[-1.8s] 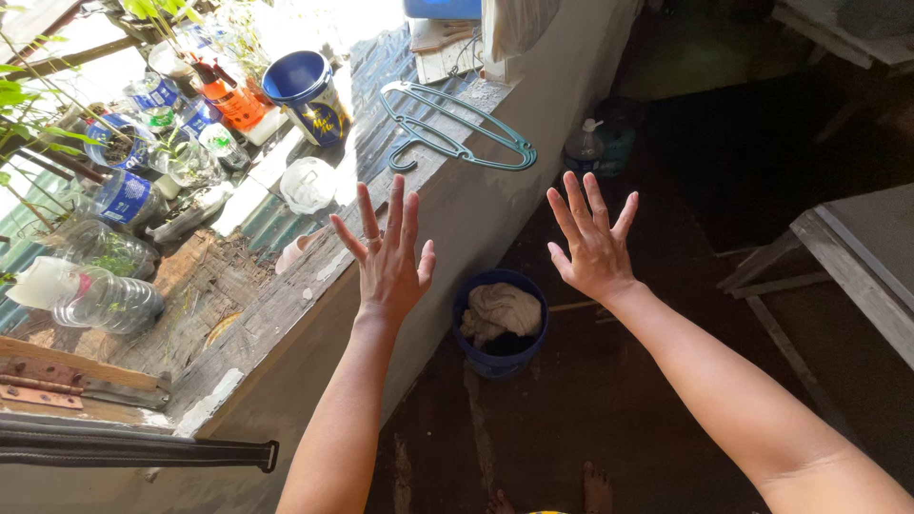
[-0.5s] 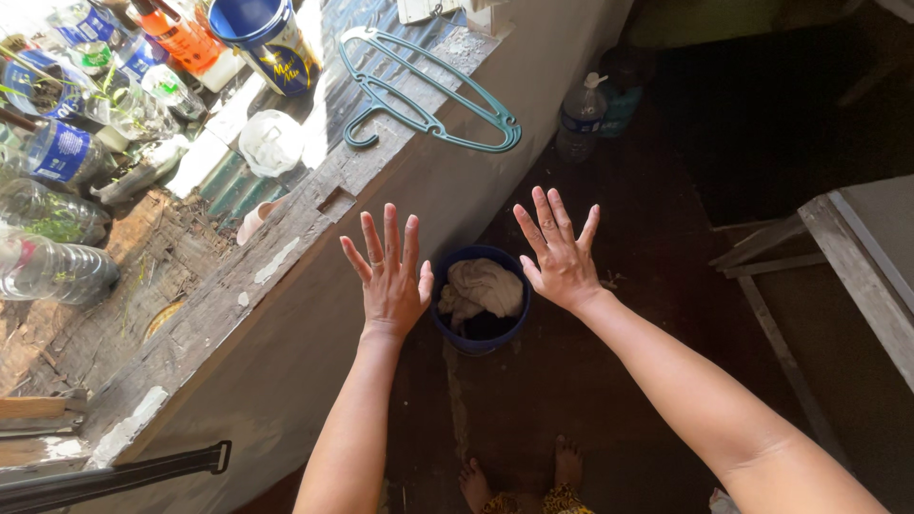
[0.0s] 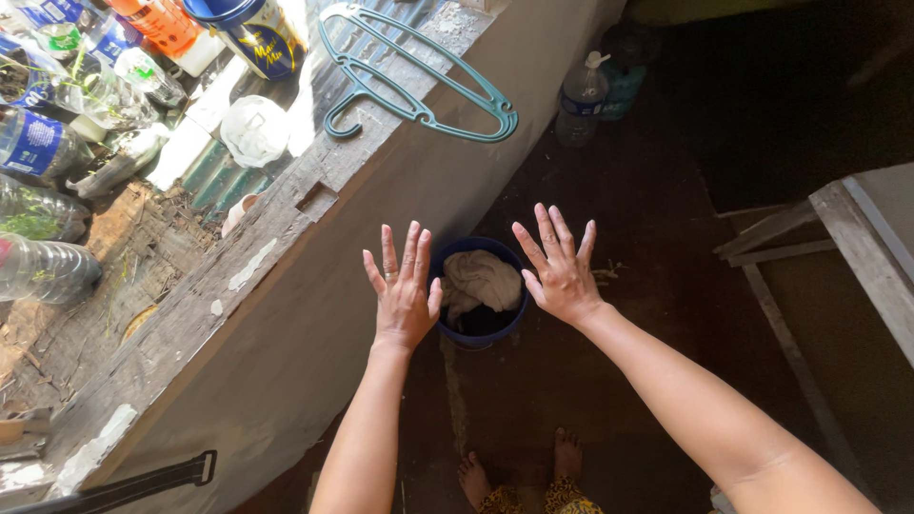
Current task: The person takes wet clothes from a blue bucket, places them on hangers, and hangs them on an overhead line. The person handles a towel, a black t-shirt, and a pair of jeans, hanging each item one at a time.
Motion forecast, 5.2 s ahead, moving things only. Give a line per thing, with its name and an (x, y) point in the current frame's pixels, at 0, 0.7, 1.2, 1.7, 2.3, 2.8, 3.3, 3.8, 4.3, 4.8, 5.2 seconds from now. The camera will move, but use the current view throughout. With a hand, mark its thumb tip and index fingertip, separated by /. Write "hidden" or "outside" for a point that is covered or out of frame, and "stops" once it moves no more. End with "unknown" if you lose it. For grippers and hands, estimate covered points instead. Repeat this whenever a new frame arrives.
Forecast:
blue plastic bucket: (478, 296) (478, 296) (500, 284) (528, 272) (561, 253) (493, 299) stops
pale beige towel: (483, 280) (483, 280) (483, 280) (483, 280) (483, 280) (483, 280) (589, 250) (598, 155) (537, 227) (563, 245) (561, 201)
left hand: (439, 283)/(424, 231) (470, 302)/(447, 271) (473, 318)/(447, 312) (484, 293)/(471, 275) (595, 294)/(592, 297) (593, 291)/(566, 254) (585, 271)/(568, 248) (576, 186)/(565, 145) (562, 176)/(522, 129) (583, 138)/(575, 115) (533, 201)/(542, 90)
right hand: (523, 275)/(515, 226) (543, 287)/(535, 271) (552, 278)/(553, 248) (581, 293)/(588, 274) (570, 331)/(570, 319) (609, 311)/(596, 290) (639, 305)/(628, 276) (613, 191)/(622, 153) (580, 181)/(576, 168) (564, 218)/(568, 214) (603, 85)/(576, 107)

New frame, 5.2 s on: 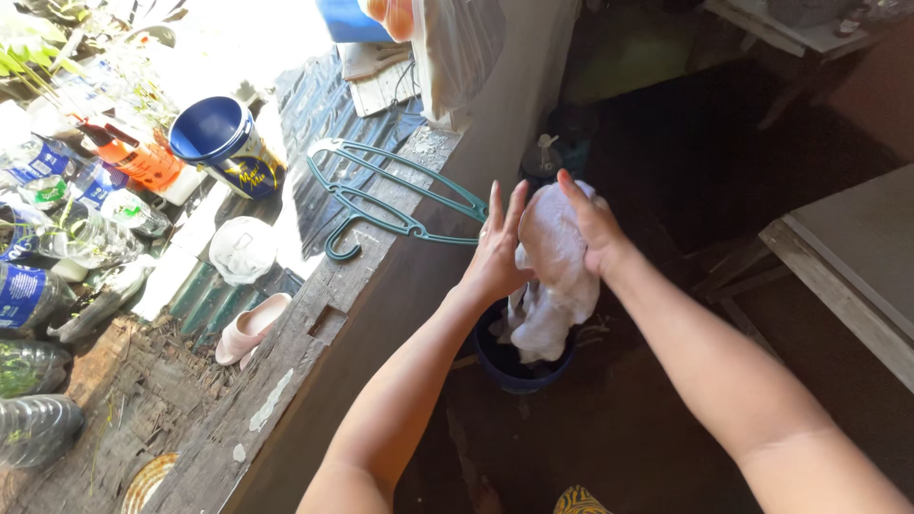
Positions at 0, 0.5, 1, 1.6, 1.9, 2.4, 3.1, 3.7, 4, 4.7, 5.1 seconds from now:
pale beige towel: (554, 268) (545, 267) (528, 271) (508, 277) (500, 309) (499, 330) (524, 283) (527, 277) (546, 273) (524, 276) (546, 295)
green plastic hanger: (396, 197) (396, 197) (396, 197) (396, 197) (398, 200) (416, 201) (429, 176) (460, 115) (438, 126) (449, 132) (464, 232)
left hand: (533, 272)/(526, 187) (530, 143)/(530, 141) (476, 159)/(466, 170) (505, 215)/(492, 174) (498, 260)/(492, 250) (492, 300)/(483, 285) (534, 208)/(526, 182) (533, 154)/(524, 156) (538, 193)/(515, 187) (493, 187)/(484, 182) (461, 214)/(470, 204)
right hand: (570, 176)/(550, 192) (543, 235)/(570, 172) (622, 229)/(619, 226) (521, 167)/(520, 180) (477, 194)/(481, 194) (459, 231)/(457, 224) (528, 226)/(525, 196) (566, 197)/(546, 155) (524, 194)/(526, 171) (539, 189)/(531, 161) (524, 236)/(526, 213)

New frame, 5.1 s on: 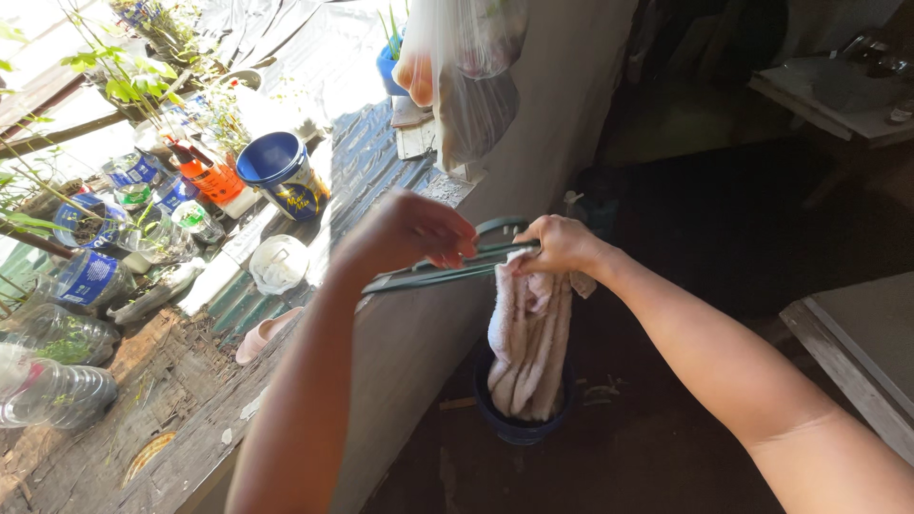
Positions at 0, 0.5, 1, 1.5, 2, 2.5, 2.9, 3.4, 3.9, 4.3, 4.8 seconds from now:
pale beige towel: (530, 331) (509, 352) (522, 357) (504, 313) (473, 223) (478, 292) (533, 288) (545, 281) (497, 307) (464, 316) (342, 438)
green plastic hanger: (464, 264) (481, 300) (489, 297) (513, 313) (548, 308) (565, 257) (545, 238) (591, 284) (561, 257) (493, 210) (337, 318)
left hand: (454, 246)/(463, 239) (495, 278)/(499, 259) (523, 279)/(521, 263) (494, 239)/(490, 241) (412, 126)/(425, 120) (397, 260)/(383, 257) (545, 292)/(478, 219) (551, 208)/(518, 150) (431, 254)/(385, 218) (453, 370)/(365, 286) (332, 434)/(294, 396)
right hand: (514, 275)/(520, 255) (502, 287)/(494, 271) (495, 340)/(504, 277) (542, 266)/(539, 239) (554, 275)/(553, 254) (548, 232)/(538, 197) (519, 210)/(504, 168) (579, 256)/(563, 245) (552, 222)/(542, 205) (466, 156)/(442, 142) (255, 290)/(239, 271)

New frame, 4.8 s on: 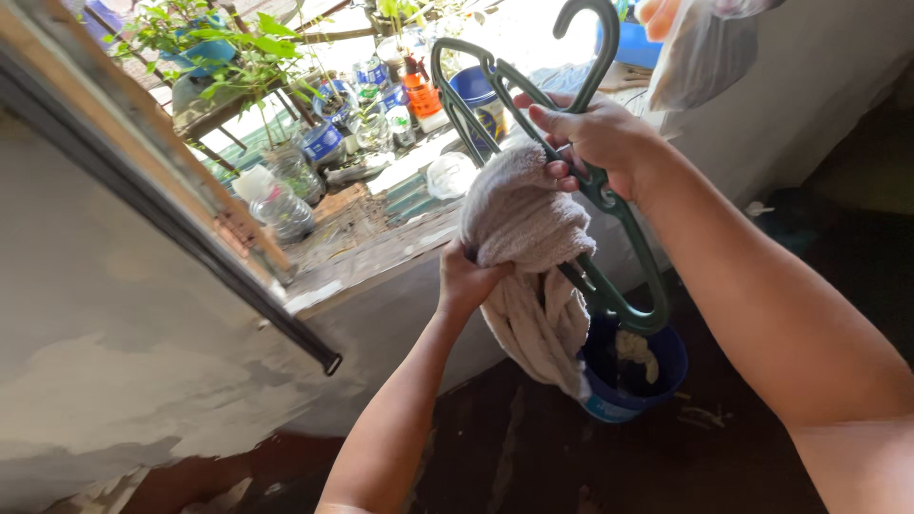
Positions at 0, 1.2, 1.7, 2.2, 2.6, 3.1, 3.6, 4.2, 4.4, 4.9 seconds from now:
pale beige towel: (528, 257) (215, 483) outside outside outside outside (230, 495) (491, 327) (526, 303) (541, 273)
green plastic hanger: (554, 171) (210, 359) outside outside outside outside (243, 360) (439, 164) (510, 160) (572, 117)
left hand: (513, 262)/(493, 228) (30, 383)/(17, 356) outside unknown
right hand: (534, 111)/(516, 104) (74, 337)/(68, 329) outside outside outside outside (150, 330)/(136, 314) (452, 161)/(434, 146) (525, 163)/(509, 158) (584, 115)/(586, 119)

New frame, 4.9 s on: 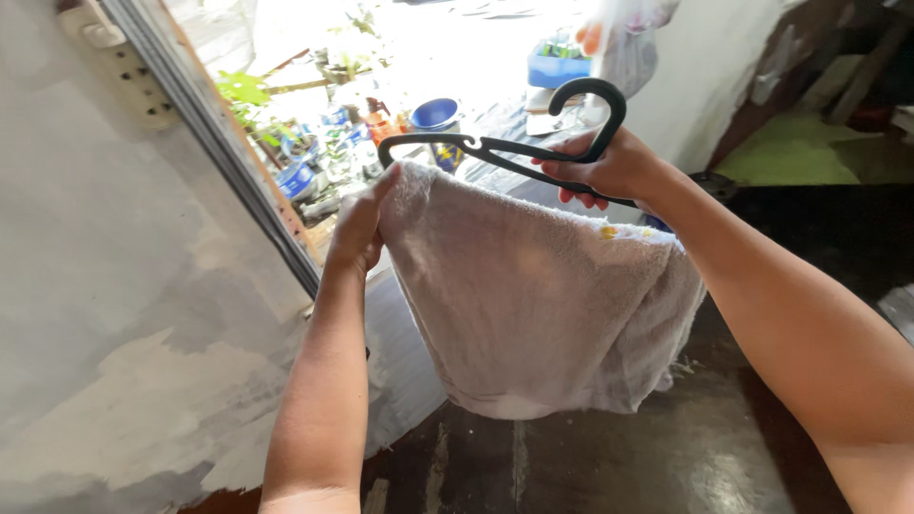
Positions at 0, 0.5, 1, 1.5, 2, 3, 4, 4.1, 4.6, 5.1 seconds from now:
pale beige towel: (531, 300) (562, 295) (595, 313) (630, 312) (647, 314) (726, 281) (717, 285) (710, 277) (694, 323) (689, 330)
green plastic hanger: (536, 171) (582, 173) (602, 183) (649, 190) (728, 200) (748, 183) (763, 180) (764, 177) (703, 193) (706, 213)
left hand: (394, 173)/(408, 186) (428, 152)/(430, 149) (659, 310)/(636, 299) (621, 218)/(636, 225) (669, 145)/(662, 152) (755, 280)/(744, 261) (636, 177)/(624, 170) (608, 158)/(582, 146) (597, 151)/(587, 160) (553, 233)/(543, 212)
right hand: (546, 169)/(545, 172) (586, 177)/(599, 194) (596, 154)/(595, 171) (656, 135)/(643, 166) (702, 124)/(695, 141) (721, 139)/(723, 140) (765, 165)/(733, 128) (772, 178)/(731, 125) (711, 195)/(667, 153) (712, 215)/(666, 170)

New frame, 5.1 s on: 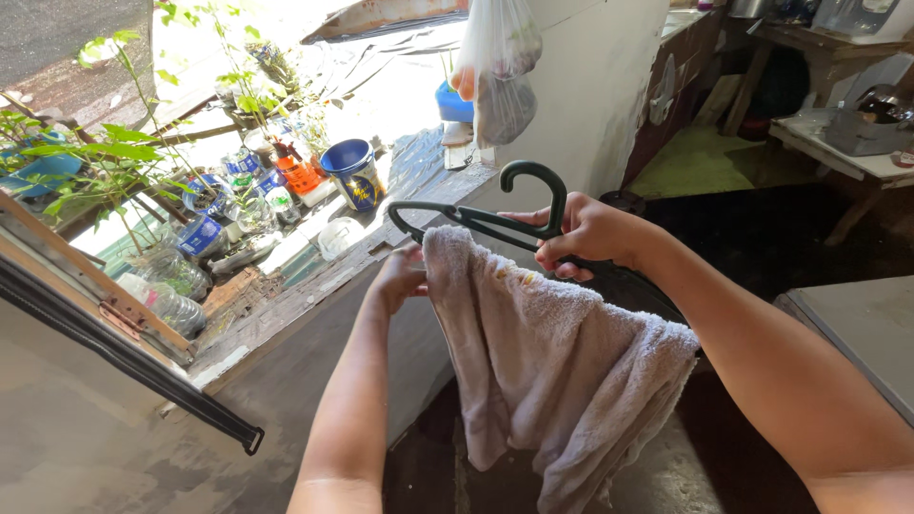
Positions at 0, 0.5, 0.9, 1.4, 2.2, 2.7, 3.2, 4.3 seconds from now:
pale beige towel: (550, 360) (540, 350) (542, 329) (529, 329) (555, 305) (558, 311) (577, 324) (599, 323)
green plastic hanger: (540, 254) (558, 232) (549, 213) (514, 192) (545, 181) (566, 191) (606, 220) (627, 224)
left hand: (437, 268)/(430, 247) (373, 223)/(368, 212) (445, 243)/(398, 218) (556, 261)/(551, 221) (585, 265)/(586, 237) (552, 219)/(557, 213) (602, 330)/(591, 314) (577, 231)/(578, 233)
right hand: (541, 257)/(507, 215) (560, 221)/(549, 210) (546, 203)/(538, 190) (516, 169)/(515, 173) (544, 141)/(540, 158) (562, 139)/(570, 174) (592, 144)/(598, 167) (615, 203)/(596, 173)

